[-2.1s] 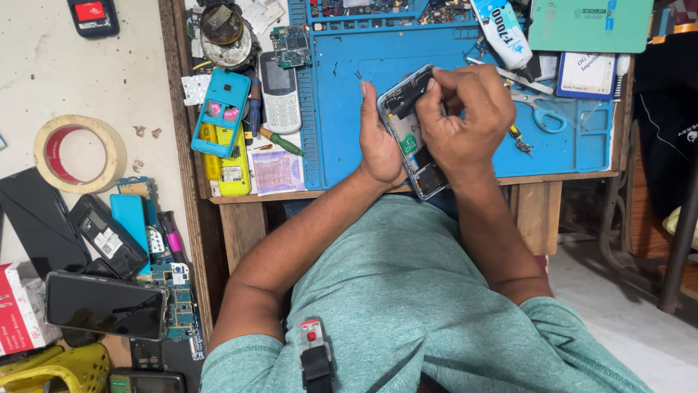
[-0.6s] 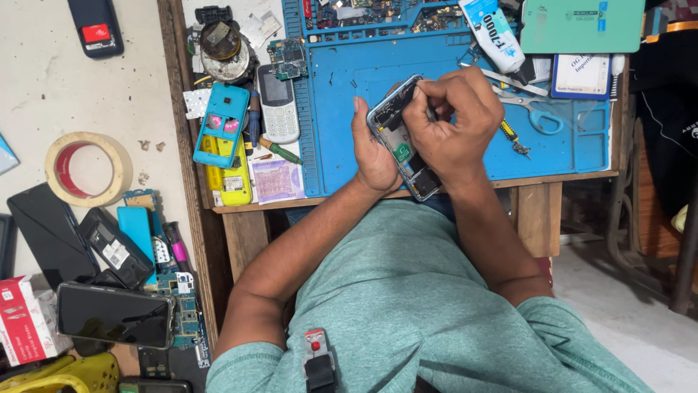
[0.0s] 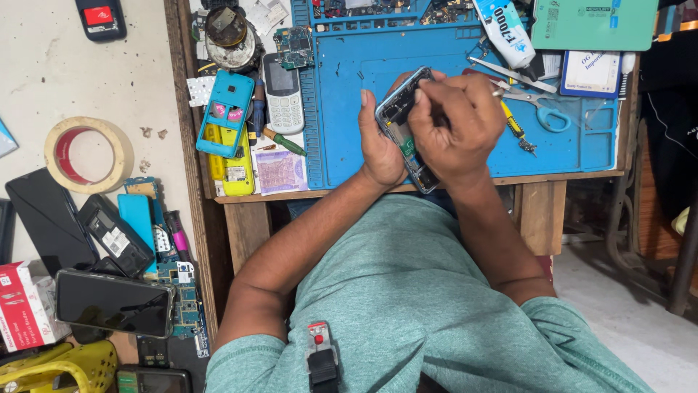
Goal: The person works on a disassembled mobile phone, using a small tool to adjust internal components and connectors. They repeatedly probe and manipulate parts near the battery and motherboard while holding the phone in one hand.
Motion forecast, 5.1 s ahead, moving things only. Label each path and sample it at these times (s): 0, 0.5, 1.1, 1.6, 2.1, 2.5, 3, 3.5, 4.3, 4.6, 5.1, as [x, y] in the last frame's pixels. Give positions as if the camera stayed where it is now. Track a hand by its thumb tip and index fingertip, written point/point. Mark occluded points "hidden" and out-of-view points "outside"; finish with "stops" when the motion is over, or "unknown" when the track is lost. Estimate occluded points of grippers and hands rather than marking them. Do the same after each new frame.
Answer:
opened smartphone with light blue frame: [412, 131] [415, 133] [413, 103] [411, 99] [410, 98] [409, 99] [412, 102] [412, 108] [411, 102] [405, 110] [407, 129]
left hand: [360, 90]/[432, 84] [365, 93]/[428, 84] [362, 88]/[432, 83] [363, 87]/[433, 78] [363, 87]/[436, 81] [361, 87]/[435, 83] [365, 88]/[440, 86] [370, 89]/[426, 88] [367, 91]/[435, 90] [368, 90]/[425, 100] [366, 92]/[429, 86]
right hand: [416, 93]/[423, 86] [430, 80]/[440, 78] [385, 117]/[395, 110] [392, 114]/[401, 105] [389, 117]/[396, 107] [386, 119]/[393, 111] [388, 118]/[397, 112] [395, 111]/[405, 106] [394, 116]/[401, 109] [402, 103]/[411, 99] [410, 97]/[421, 100]

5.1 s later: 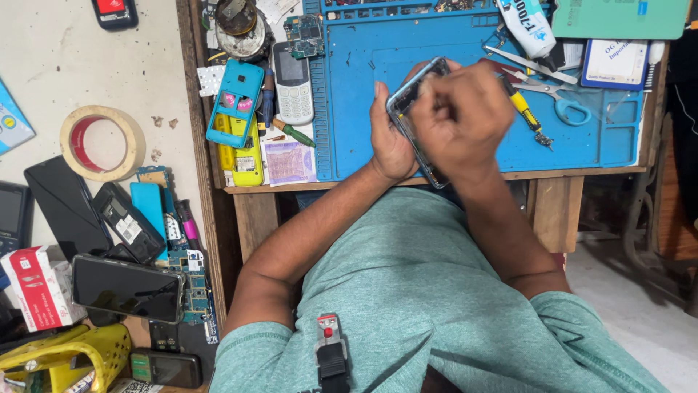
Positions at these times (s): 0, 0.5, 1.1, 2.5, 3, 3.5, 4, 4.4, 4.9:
opened smartphone with light blue frame: [417, 120] [419, 128] [417, 126] [418, 96] [417, 95] [416, 96] [416, 96] [413, 110] [423, 137]
left hand: [375, 81]/[440, 76] [378, 84]/[443, 71] [371, 75]/[435, 71] [381, 86]/[437, 71] [379, 83]/[438, 74] [377, 75]/[443, 72] [380, 84]/[439, 76] [373, 78]/[443, 76] [371, 61]/[460, 81]
right hand: [419, 87]/[430, 90] [433, 80]/[443, 76] [418, 92]/[428, 83] [406, 101]/[417, 93] [405, 104]/[414, 97] [404, 103]/[416, 97] [411, 100]/[421, 93] [415, 102]/[420, 92] [477, 91]/[478, 88]

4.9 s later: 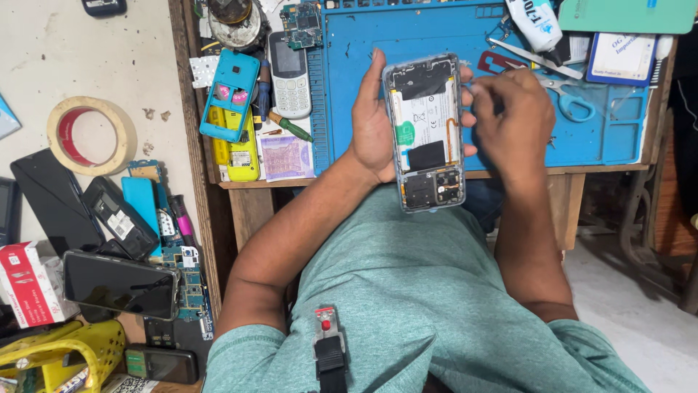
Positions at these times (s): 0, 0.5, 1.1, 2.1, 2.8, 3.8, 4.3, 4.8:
opened smartphone with light blue frame: [425, 133] [432, 161] [432, 168] [435, 166] [434, 164] [401, 123] [408, 126] [432, 113]
small thin metal blade tool: hidden hidden hidden hidden hidden [470, 100] [468, 109] [512, 45]
left hand: [372, 52]/[466, 74] [412, 79]/[480, 114] [418, 87]/[477, 124] [427, 85]/[480, 126] [413, 78]/[482, 116] [344, 53]/[439, 66] [356, 54]/[445, 64] [357, 65]/[444, 54]
right hand: [483, 84]/[484, 81] [480, 91]/[477, 78] [448, 106]/[447, 97] [449, 110]/[456, 100] [466, 75]/[469, 73] [477, 109]/[482, 103] [477, 115]/[486, 111] [525, 61]/[528, 55]

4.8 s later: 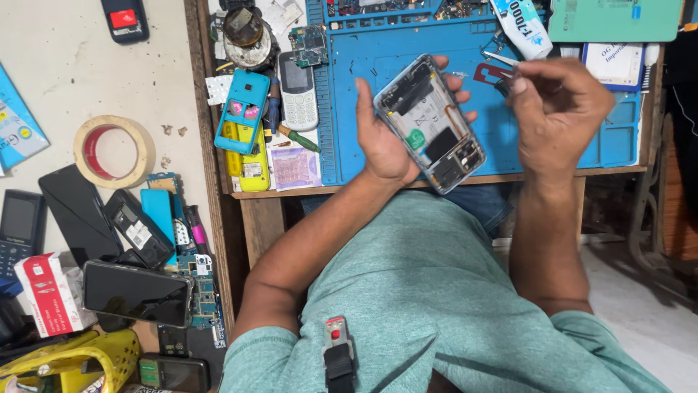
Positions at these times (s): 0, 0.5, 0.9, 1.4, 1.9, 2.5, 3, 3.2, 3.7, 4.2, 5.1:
opened smartphone with light blue frame: [430, 123] [423, 133] [422, 136] [416, 134] [419, 133] [419, 104] [453, 154] [453, 161] [436, 106] stops
small thin metal blade tool: [502, 59] [425, 86] [422, 90] [428, 76] [430, 76] hidden hidden hidden [409, 138] [393, 152] [404, 132]
left hand: [358, 81]/[439, 69] [373, 96]/[433, 82] [376, 99]/[434, 82] [374, 102]/[426, 82] [374, 105]/[429, 85] [337, 97]/[392, 56] [395, 95]/[474, 107] [452, 116]/[498, 141] [410, 74]/[465, 85] [404, 69]/[456, 71] [403, 79]/[438, 53]
right hand: [515, 73]/[517, 67] [432, 89]/[437, 82] [425, 94]/[435, 90] [432, 80]/[442, 83] [431, 85]/[442, 87] [506, 103]/[504, 96] [524, 98]/[524, 98] [510, 97]/[514, 96] [415, 140]/[418, 132] [400, 155]/[406, 150] [407, 141]/[413, 138]

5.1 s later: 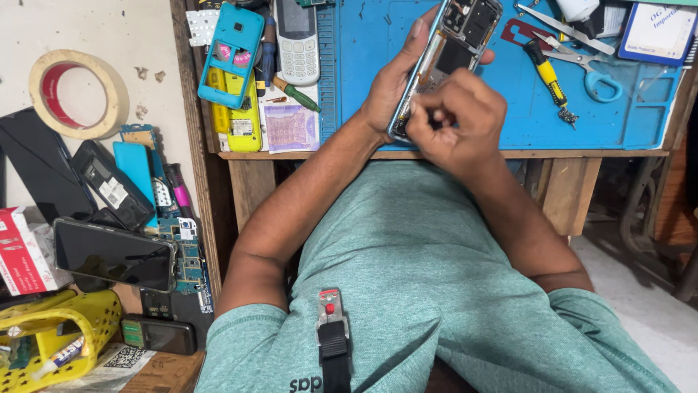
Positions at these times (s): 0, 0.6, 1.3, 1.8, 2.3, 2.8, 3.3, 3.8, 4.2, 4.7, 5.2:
opened smartphone with light blue frame: [443, 68] [442, 69] [443, 69] [446, 75] [438, 78] [439, 78] [440, 76] [438, 74] [437, 75] [439, 77] [434, 88]
small thin metal blade tool: [411, 96] [390, 136] [405, 113] [400, 140] [404, 124] [408, 106] [412, 87] [387, 122] [387, 141] [410, 92] [438, 53]
left hand: [415, 31]/[458, 3] [416, 33]/[455, 4] [419, 35]/[462, 11] [423, 33]/[471, 24] [414, 28]/[473, 41] [414, 27]/[477, 40] [418, 32]/[463, 53] [412, 28]/[475, 37] [414, 30]/[472, 41] [414, 33]/[465, 57] [417, 33]/[461, 61]
right hand: [414, 107]/[421, 104] [398, 142]/[404, 139] [408, 113]/[419, 109] [408, 142]/[411, 139] [411, 128]/[411, 120] [419, 131]/[411, 119] [417, 97]/[422, 86] [396, 128]/[397, 121] [398, 144]/[397, 138] [417, 98]/[420, 90] [441, 60]/[452, 52]

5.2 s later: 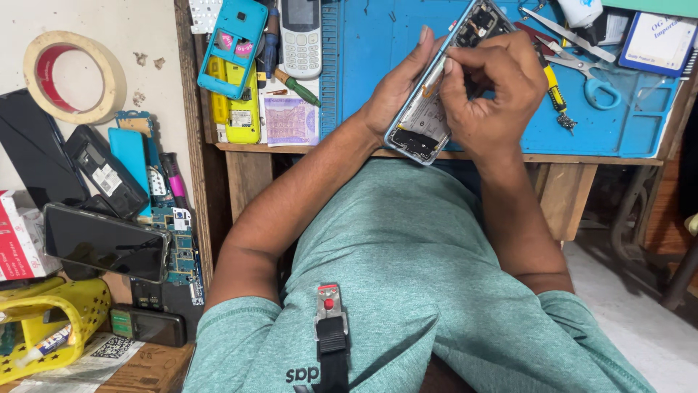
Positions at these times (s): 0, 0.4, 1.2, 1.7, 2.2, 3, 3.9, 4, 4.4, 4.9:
small thin metal blade tool: [445, 51] [441, 58] [460, 44] [451, 63] [440, 78] [454, 54] [456, 51] [449, 69] [447, 76] [471, 50]
left hand: [423, 31]/[466, 61] [430, 35]/[465, 63] [423, 37]/[478, 63] [429, 39]/[479, 50] [429, 40]/[473, 29] [427, 46]/[463, 27] [427, 46]/[463, 27] [429, 41]/[467, 24] [433, 41]/[469, 25] [434, 46]/[472, 24]
right hand: [448, 59]/[458, 51] [439, 70]/[449, 62] [467, 53]/[471, 45] [462, 68]/[466, 53] [447, 83]/[451, 75] [453, 61]/[465, 59] [457, 61]/[468, 62] [450, 71]/[462, 72] [448, 79]/[460, 75] [475, 59]/[486, 54]

